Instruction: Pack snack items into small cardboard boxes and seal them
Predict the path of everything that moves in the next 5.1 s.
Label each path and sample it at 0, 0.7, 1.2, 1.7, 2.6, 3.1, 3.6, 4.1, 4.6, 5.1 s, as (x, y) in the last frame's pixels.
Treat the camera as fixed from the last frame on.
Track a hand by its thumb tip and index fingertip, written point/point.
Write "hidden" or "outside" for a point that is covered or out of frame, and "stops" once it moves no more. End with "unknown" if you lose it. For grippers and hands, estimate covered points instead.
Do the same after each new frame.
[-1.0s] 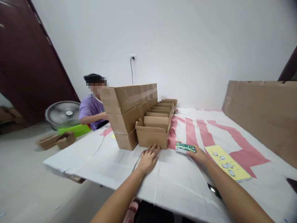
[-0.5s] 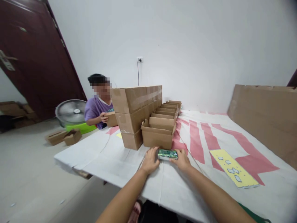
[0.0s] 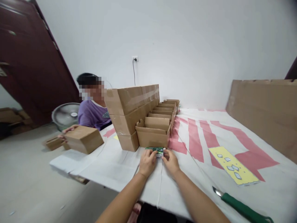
left hand: (154, 156)/(157, 152) (157, 158)/(158, 150) (155, 159)/(158, 150) (155, 158)/(158, 150) (165, 156)/(164, 154) (170, 158)/(168, 159) stops
right hand: (163, 157)/(163, 151) (168, 138)/(170, 134) (168, 137)/(170, 135) (168, 135)/(170, 134) (174, 152)/(174, 152) (172, 154)/(172, 154) (171, 156)/(172, 155) (171, 157)/(168, 157) (172, 155)/(171, 157) (179, 148)/(177, 150)

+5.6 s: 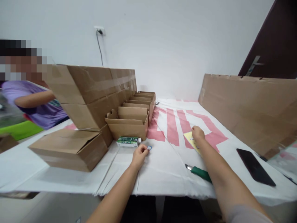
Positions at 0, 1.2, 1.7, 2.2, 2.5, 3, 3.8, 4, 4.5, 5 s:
right hand: (194, 129)/(191, 130) (152, 142)/(150, 141) (151, 149)/(151, 148) (153, 149)/(149, 150) (153, 150)/(149, 150) (152, 150)/(148, 150) (149, 151)/(148, 150) (150, 150)/(148, 150) (149, 149)/(148, 149) (151, 147)/(150, 148)

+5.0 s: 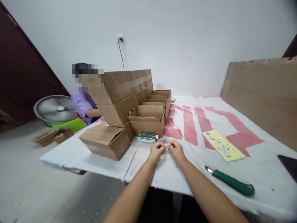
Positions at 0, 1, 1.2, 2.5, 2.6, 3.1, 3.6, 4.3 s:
small blue-edged sticker: (167, 146) (170, 144) (179, 140) hidden hidden hidden hidden hidden
right hand: (168, 144)/(167, 145) (172, 141)/(171, 142) (178, 139)/(179, 140) (182, 142)/(178, 140) (173, 144)/(170, 140) (199, 134)/(195, 134) (231, 147)/(225, 145) (220, 141)/(214, 139)

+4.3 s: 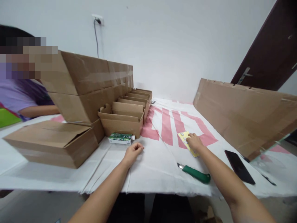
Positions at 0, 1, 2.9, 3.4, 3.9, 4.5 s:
yellow card with several stickers: (188, 143) (188, 144) hidden (161, 157) (142, 165) (74, 171)
left hand: (144, 147)/(142, 149) (143, 147)/(142, 149) (143, 148)/(142, 150) (148, 142)/(148, 144) (145, 147)/(143, 146) (87, 159)/(97, 150)
right hand: (190, 142)/(186, 140) (188, 139)/(184, 132) unknown

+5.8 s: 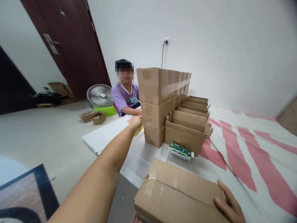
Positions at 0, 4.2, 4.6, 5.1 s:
yellow dotted card: hidden (104, 125) (135, 156) hidden
left hand: (145, 121)/(143, 119) (83, 132)/(74, 131) unknown

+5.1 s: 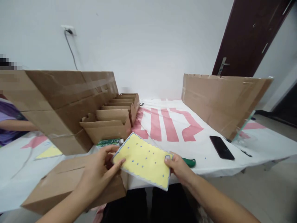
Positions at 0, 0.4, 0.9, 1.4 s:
yellow dotted card: (143, 160) (154, 152) (162, 145) (162, 145)
small taped cardboard box: (70, 186) (90, 180) (89, 183) (110, 186)
green utility knife: (188, 162) (188, 162) (175, 160) (111, 155)
left hand: (121, 159)/(118, 152) (94, 164)/(98, 157) (75, 180)/(83, 159) (108, 172)/(113, 152)

